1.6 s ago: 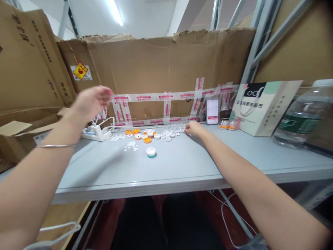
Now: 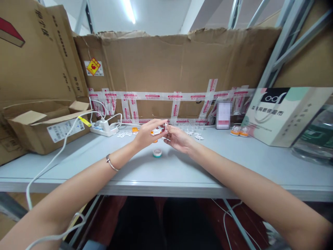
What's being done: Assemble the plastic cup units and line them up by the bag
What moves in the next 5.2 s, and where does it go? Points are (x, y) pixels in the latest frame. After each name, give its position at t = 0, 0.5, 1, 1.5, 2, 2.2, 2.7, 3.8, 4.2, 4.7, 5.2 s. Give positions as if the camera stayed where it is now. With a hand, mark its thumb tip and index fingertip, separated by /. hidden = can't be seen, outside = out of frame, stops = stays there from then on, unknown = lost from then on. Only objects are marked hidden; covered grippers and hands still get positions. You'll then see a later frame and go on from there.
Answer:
white plastic holder stem: (166, 127) (160, 123) (156, 127) (157, 127) (156, 128) (159, 127) (161, 131) stops
white slotted basket clip: hidden hidden (181, 134) (183, 128) (170, 129) (163, 129) (164, 131) stops
left hand: (166, 132)/(169, 122) (160, 129)/(163, 120) (154, 133)/(159, 123) (156, 132)/(160, 124) (155, 132)/(159, 125) (157, 131)/(162, 124) (160, 136)/(163, 127) (161, 137)/(164, 128) stops
right hand: (164, 124)/(163, 129) (179, 133)/(178, 131) (181, 134)/(180, 135) (183, 129)/(183, 131) (171, 129)/(172, 128) (164, 132)/(163, 133) (163, 128)/(163, 131) (163, 129)/(161, 128) (163, 130)/(160, 128) stops

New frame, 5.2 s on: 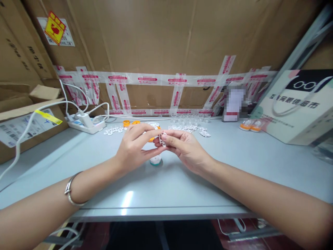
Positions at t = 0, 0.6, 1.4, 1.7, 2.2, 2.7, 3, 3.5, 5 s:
white plastic holder stem: (161, 140) (152, 130) (155, 131) (159, 136) (157, 135) (157, 137) (157, 137) (157, 137) (161, 134)
white slotted basket clip: (163, 140) (153, 130) (156, 131) hidden hidden hidden hidden hidden hidden
white slotted basket clip: hidden hidden hidden hidden hidden hidden hidden (181, 135) (164, 135)
left hand: (164, 145)/(163, 133) (158, 139)/(152, 129) (159, 141)/(156, 129) (161, 146)/(164, 134) (160, 144)/(160, 133) (159, 145)/(161, 135) (159, 146)/(162, 134) (160, 146)/(163, 133) (159, 140)/(161, 128)
right hand: (162, 137)/(157, 136) (184, 116)/(185, 115) (184, 128)/(184, 129) (173, 127)/(173, 126) (193, 129)/(191, 130) (187, 135)/(186, 136) (185, 134)/(185, 134) (181, 136)/(182, 135) (166, 134)/(162, 130)

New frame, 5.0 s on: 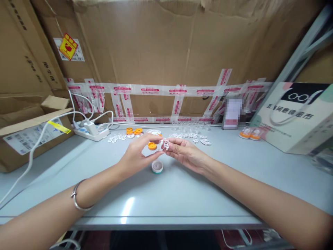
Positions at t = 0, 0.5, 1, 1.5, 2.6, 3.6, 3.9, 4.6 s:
teal and white round cap: (157, 167) (157, 167) (157, 167) (161, 160) (161, 161) (161, 160) (161, 161) (161, 155)
white plastic holder stem: (163, 145) (162, 148) (164, 144) (165, 146) (162, 156) (161, 155) (161, 156) (161, 151)
white slotted basket clip: (166, 146) (164, 148) (166, 144) (166, 146) (162, 156) hidden hidden hidden
clear plastic cup: hidden hidden hidden hidden hidden hidden (199, 130) (164, 140)
left hand: (162, 151)/(163, 140) (163, 154)/(164, 146) (163, 156)/(163, 145) (162, 166)/(163, 159) (164, 166)/(162, 161) (162, 167)/(162, 160) (162, 167)/(162, 159) (164, 158)/(165, 152)
right hand: (168, 146)/(164, 141) (164, 147)/(161, 145) (164, 147)/(162, 146) (164, 149)/(164, 146) (160, 160)/(161, 157) (204, 126)/(199, 124) (197, 131)/(197, 128) (168, 141)/(167, 134)

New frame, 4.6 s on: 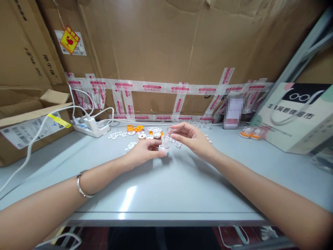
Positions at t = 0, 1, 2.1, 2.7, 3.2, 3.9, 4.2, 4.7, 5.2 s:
teal and white round cap: (164, 151) (163, 155) (162, 150) (165, 143) (167, 146) (166, 143) (166, 144) stops
white plastic holder stem: (164, 147) (163, 150) (162, 145) (160, 137) (162, 138) (161, 136) (162, 137) (161, 137) (161, 139)
clear plastic cup: (168, 135) (164, 146) (162, 143) (159, 135) (161, 136) (160, 134) (161, 135) (161, 135) (160, 138)
left hand: (167, 154)/(168, 148) (166, 161)/(163, 155) (167, 154)/(162, 151) (165, 144)/(165, 140) (164, 147)/(168, 141) (165, 142)/(167, 143) (165, 144)/(168, 143) (163, 142)/(167, 137) (159, 140)/(163, 132)
right hand: (171, 136)/(171, 130) (165, 154)/(164, 148) (168, 140)/(164, 134) (167, 141)/(162, 144) (167, 143)/(162, 148) (168, 140)/(160, 148) (168, 140)/(160, 149) (168, 138)/(161, 144) (168, 141)/(161, 146)

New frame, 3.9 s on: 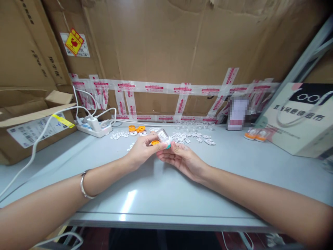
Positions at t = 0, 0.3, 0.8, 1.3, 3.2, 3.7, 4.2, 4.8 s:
teal and white round cap: (168, 144) (168, 146) (168, 144) (167, 147) (233, 131) (247, 138) (251, 139) (251, 139)
clear plastic cup: (162, 135) (163, 136) (163, 136) (162, 139) (233, 125) (249, 132) (252, 133) (252, 133)
small white gear: hidden hidden hidden hidden (117, 136) (120, 134) (164, 158) (167, 160)
left hand: (167, 144)/(169, 144) (167, 145)/(170, 145) (165, 144)/(168, 138) (161, 141)/(165, 133) (114, 136)/(114, 135) (117, 133)/(118, 135) (161, 157)/(163, 159) (143, 133)/(144, 134)
right hand: (170, 142)/(161, 149) (170, 141)/(162, 150) (170, 139)/(163, 145) (170, 142)/(162, 148) (228, 122)/(231, 128) (240, 127)/(253, 134) (240, 122)/(265, 118) (220, 114)/(225, 114)

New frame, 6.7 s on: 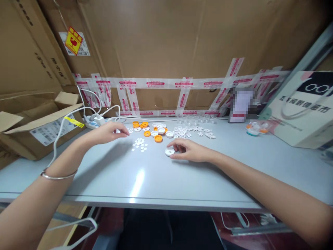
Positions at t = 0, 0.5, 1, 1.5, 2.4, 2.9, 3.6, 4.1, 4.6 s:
white round disc insert: (170, 151) (169, 149) (167, 144) stops
tiny white gear: hidden (125, 144) (128, 141) (163, 138) (167, 142) stops
left hand: (127, 136)/(129, 137) (125, 143)/(124, 143) (127, 141)/(125, 143) (161, 140)/(163, 142) (168, 143)/(169, 143) (163, 145)/(167, 146) (163, 144)/(168, 146) stops
right hand: (171, 157)/(167, 150) (170, 152)/(168, 148) (168, 146)/(165, 143) (167, 147)/(166, 143) (168, 148)/(165, 145) (169, 145)/(168, 138) (170, 145)/(168, 143) stops

